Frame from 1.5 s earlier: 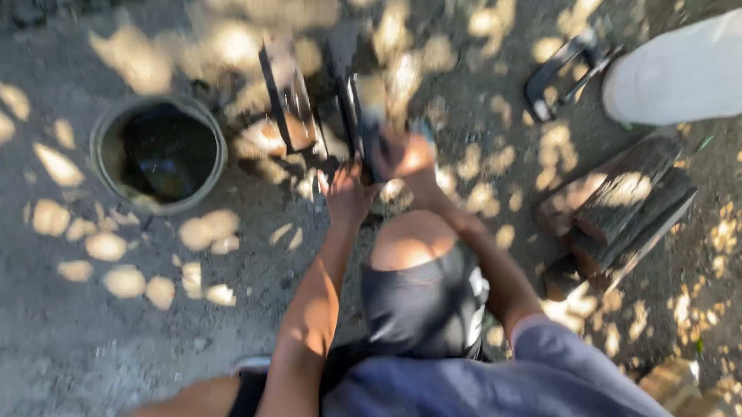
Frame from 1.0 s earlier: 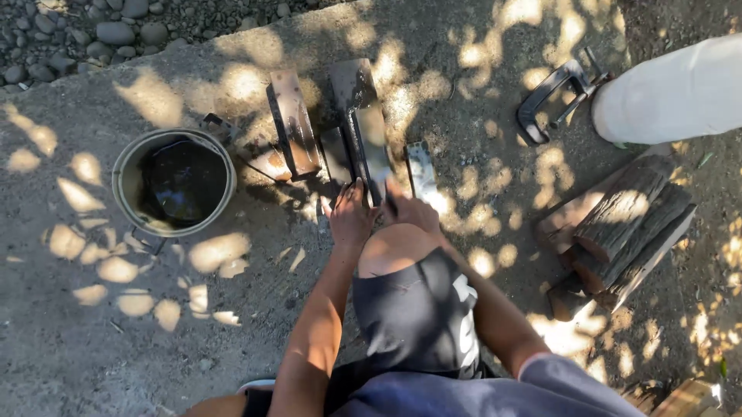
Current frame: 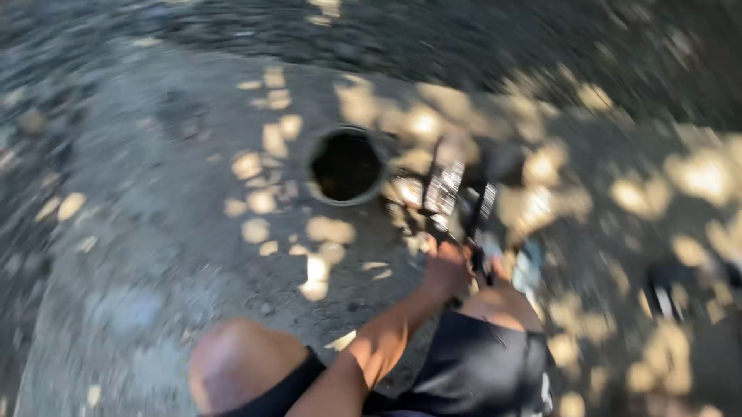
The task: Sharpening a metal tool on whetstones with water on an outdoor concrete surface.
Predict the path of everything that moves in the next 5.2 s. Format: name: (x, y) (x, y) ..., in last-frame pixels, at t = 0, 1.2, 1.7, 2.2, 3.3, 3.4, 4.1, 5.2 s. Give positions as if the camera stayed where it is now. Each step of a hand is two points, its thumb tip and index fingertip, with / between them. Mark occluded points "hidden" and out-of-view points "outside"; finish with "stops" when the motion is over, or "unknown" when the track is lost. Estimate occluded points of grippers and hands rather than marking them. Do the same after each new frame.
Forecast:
flat metal plane blade: hidden (474, 240) (490, 258) (493, 251) (485, 257) (485, 257) (482, 258) (476, 257)
left hand: (478, 273)/(466, 252) (452, 176)/(453, 181) (481, 228)/(484, 216) (485, 233)/(484, 219) (480, 241)/(481, 227) (480, 244)/(482, 231) (490, 250)/(495, 238) (477, 243)/(479, 228)
right hand: (491, 238)/(505, 229) (480, 235)/(478, 227) (497, 254)/(501, 245) (494, 255)/(487, 248) (487, 260)/(482, 249) (487, 260)/(481, 249) (484, 262)/(477, 254) (479, 261)/(471, 251)

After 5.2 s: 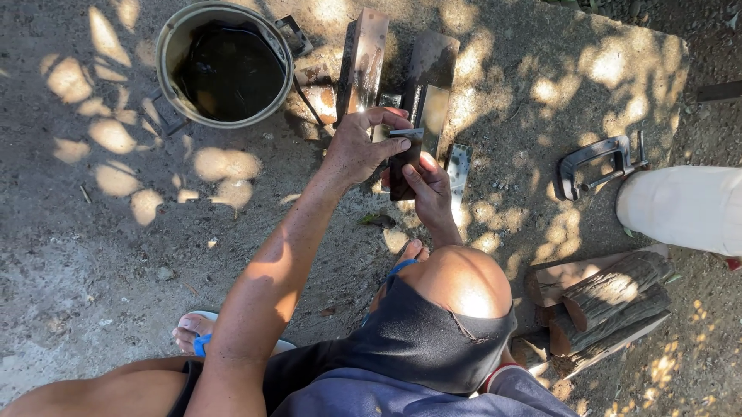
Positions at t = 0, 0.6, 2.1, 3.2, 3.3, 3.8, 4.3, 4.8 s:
flat metal plane blade: (405, 163) (405, 166) (396, 145) (412, 171) (414, 174) (425, 119) (407, 183) (416, 132)
left hand: (404, 147)/(405, 129) (412, 154)/(414, 135) (378, 153)/(383, 146) (399, 192)/(392, 150) (398, 194)/(392, 152) stops
right hand: (408, 167)/(398, 157) (408, 169)/(399, 158) (397, 171)/(390, 138) (409, 170)/(425, 149) (407, 173)/(424, 149) (410, 148)/(431, 127) (397, 188)/(416, 164) (406, 150)/(426, 128)

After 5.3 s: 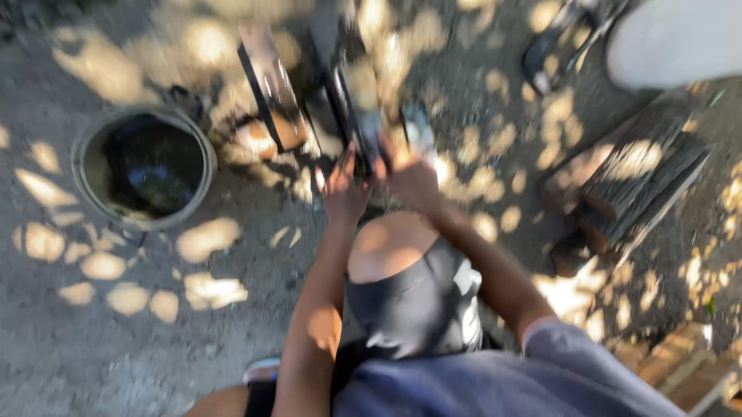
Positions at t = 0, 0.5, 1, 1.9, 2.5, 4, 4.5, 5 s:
flat metal plane blade: (374, 136) (375, 139) (359, 85) (390, 129) (375, 147) (318, 121) (318, 124) (308, 128)
left hand: (379, 173)/(352, 141) (375, 171)/(349, 135) (375, 168)/(348, 138) (355, 116)/(340, 108) (366, 141)/(357, 119) (314, 141)/(303, 104) (311, 145)/(300, 110) (299, 146)/(291, 136)
right hand: (374, 143)/(381, 114) (372, 158)/(378, 125) (360, 121)/(367, 90) (395, 137)/(385, 123) (383, 149)/(366, 133) (336, 145)/(306, 120) (338, 149)/(306, 126) (331, 151)/(289, 117)

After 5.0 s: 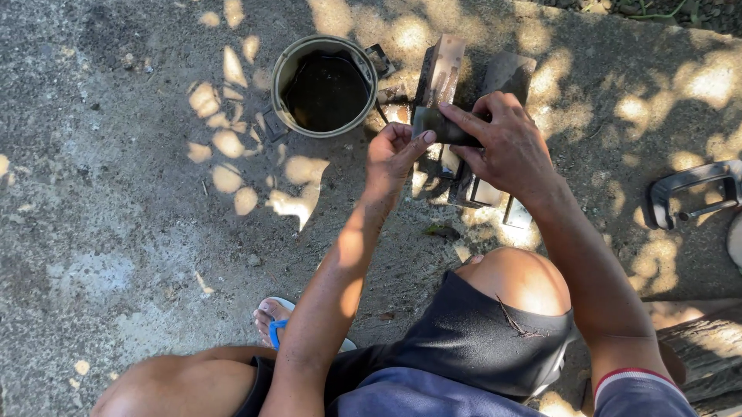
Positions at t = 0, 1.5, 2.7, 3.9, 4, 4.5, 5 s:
flat metal plane blade: (443, 126) (404, 145) (418, 151) (485, 181) (493, 187) (538, 217) (546, 213)
gray-tan rectangular whetstone: (488, 185) (488, 185) (488, 185) (488, 185) (488, 185) (510, 144) (510, 141)
left hand: (426, 137)/(420, 129) (375, 141)/(379, 153) (393, 143)/(399, 148) (494, 169)/(495, 153) (491, 163)/(491, 154) (481, 205)/(474, 162) (469, 192)/(455, 156)
right hand: (451, 151)/(441, 107) (416, 166)/(397, 125) (423, 174)/(415, 141) (487, 188)/(480, 176) (495, 193)/(489, 181) (523, 218)/(547, 196) (527, 221)/(548, 206)

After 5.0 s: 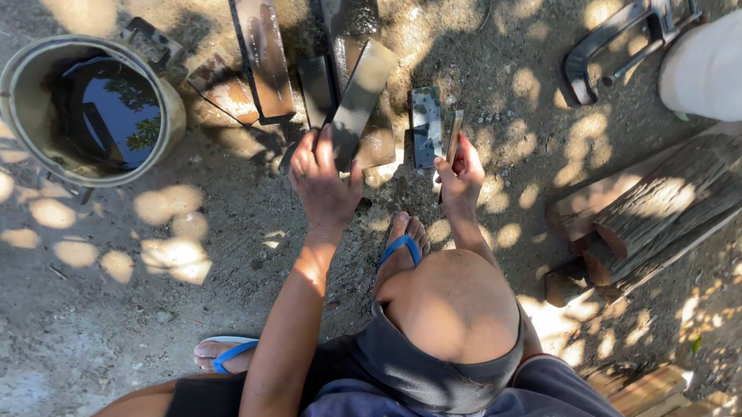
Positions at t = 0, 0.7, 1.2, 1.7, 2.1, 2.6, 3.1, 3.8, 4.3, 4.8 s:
flat metal plane blade: (452, 148) (434, 134) (442, 131) (430, 148) (425, 154) (426, 164) stops
gray-tan rectangular whetstone: (359, 102) (355, 98) (321, 115) (365, 100) (365, 100) (366, 82) (366, 83) (394, 57) (380, 112) (383, 54)
dark rectangular whetstone: (317, 91) (317, 91) (315, 98) (313, 103) (311, 103) (333, 135) (345, 100) (361, 55) stops
left hand: (357, 161)/(320, 129) (361, 142)/(326, 109) (345, 156)/(308, 139) (332, 145)/(289, 134) (329, 143)/(291, 122) (352, 172)/(344, 154) (97, 72)/(111, 79) (357, 171)/(344, 117) (350, 164)/(345, 124) (346, 156)/(351, 127)
right hand: (439, 161)/(458, 133) (418, 156)/(449, 123) (426, 149)/(452, 126) (417, 166)/(442, 146) (406, 157)/(422, 137) (359, 135)/(375, 93) (345, 103)/(360, 63) (370, 60)/(382, 23) (362, 95)/(364, 61) (358, 58)/(368, 20)

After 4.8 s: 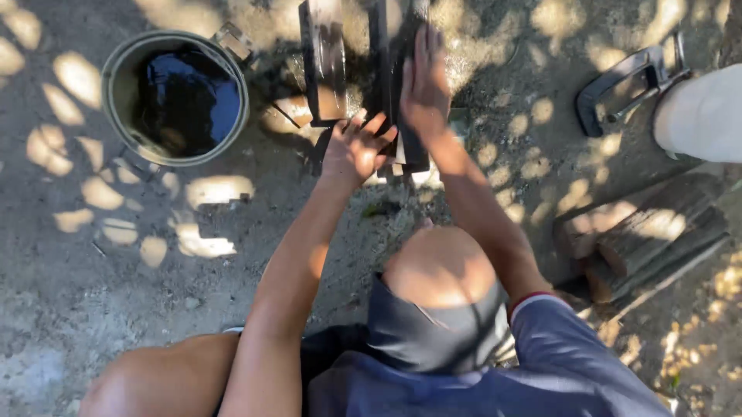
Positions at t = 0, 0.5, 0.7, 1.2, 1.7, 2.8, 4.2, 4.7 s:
gray-tan rectangular whetstone: (424, 75) (412, 134) (415, 91) (417, 136) (420, 59) (425, 74) (415, 101) (452, 123)
left hand: (382, 162)/(389, 136) (379, 164)/(386, 140) (386, 160)/(390, 134) (388, 158)/(391, 134) (385, 158)/(394, 134) (388, 162)/(390, 136) (368, 166)/(386, 141) (127, 84)/(146, 88)
right hand: (407, 76)/(421, 45) (399, 102)/(406, 73) (397, 105)/(406, 73) (404, 110)/(412, 77) (408, 53)/(416, 20) (410, 74)/(425, 39) (400, 86)/(412, 54) (481, 100)/(462, 68)

